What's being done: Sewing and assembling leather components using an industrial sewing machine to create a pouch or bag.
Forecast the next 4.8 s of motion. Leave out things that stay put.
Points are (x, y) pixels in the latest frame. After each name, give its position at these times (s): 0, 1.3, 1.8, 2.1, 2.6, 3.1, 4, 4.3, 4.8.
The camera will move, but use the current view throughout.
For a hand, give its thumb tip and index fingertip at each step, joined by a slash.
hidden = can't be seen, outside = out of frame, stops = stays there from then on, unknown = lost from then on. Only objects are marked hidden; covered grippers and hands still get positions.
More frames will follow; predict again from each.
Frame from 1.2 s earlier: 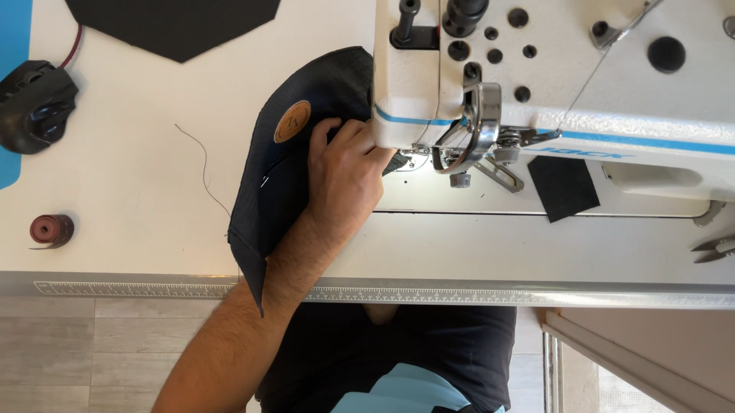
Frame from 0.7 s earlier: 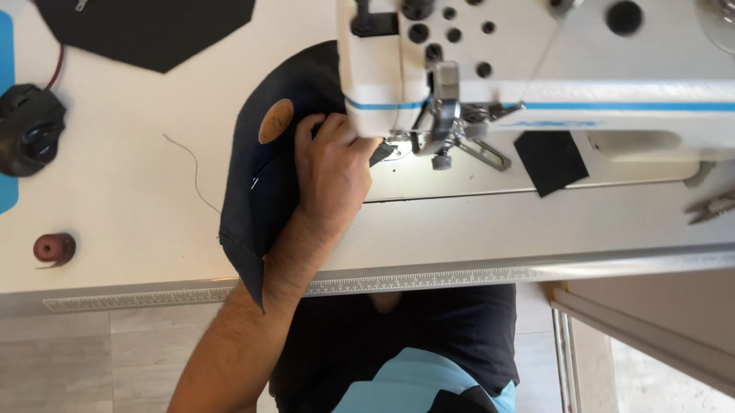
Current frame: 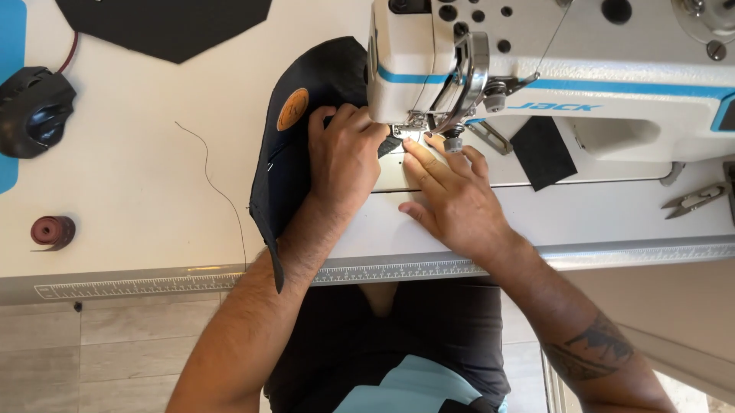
left hand: (377, 129)/(382, 140) (382, 148)/(390, 139) (382, 146)/(391, 137) (381, 149)/(386, 136) (384, 146)/(387, 133) (386, 141)/(386, 129) stops
right hand: (394, 207)/(406, 160) (392, 206)/(405, 154) (399, 197)/(411, 163) (394, 202)/(404, 153) (395, 202)/(405, 153) (415, 192)/(435, 151) (413, 189)/(437, 145) (416, 188)/(438, 148) (419, 186)/(434, 148)

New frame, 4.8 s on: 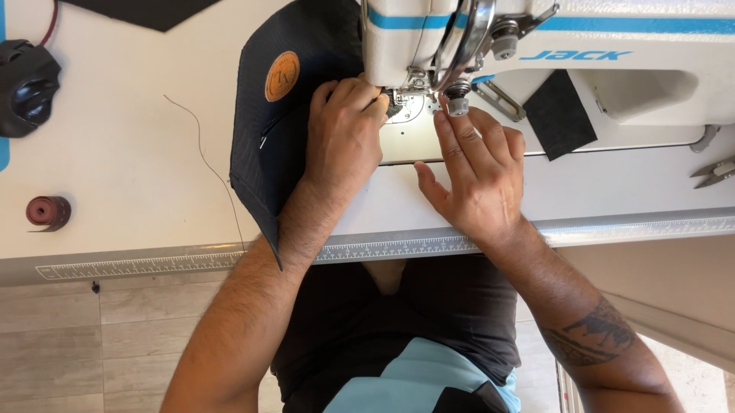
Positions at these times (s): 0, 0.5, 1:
right hand: (421, 157)/(437, 114) (408, 162)/(437, 109) (503, 210)/(520, 177)

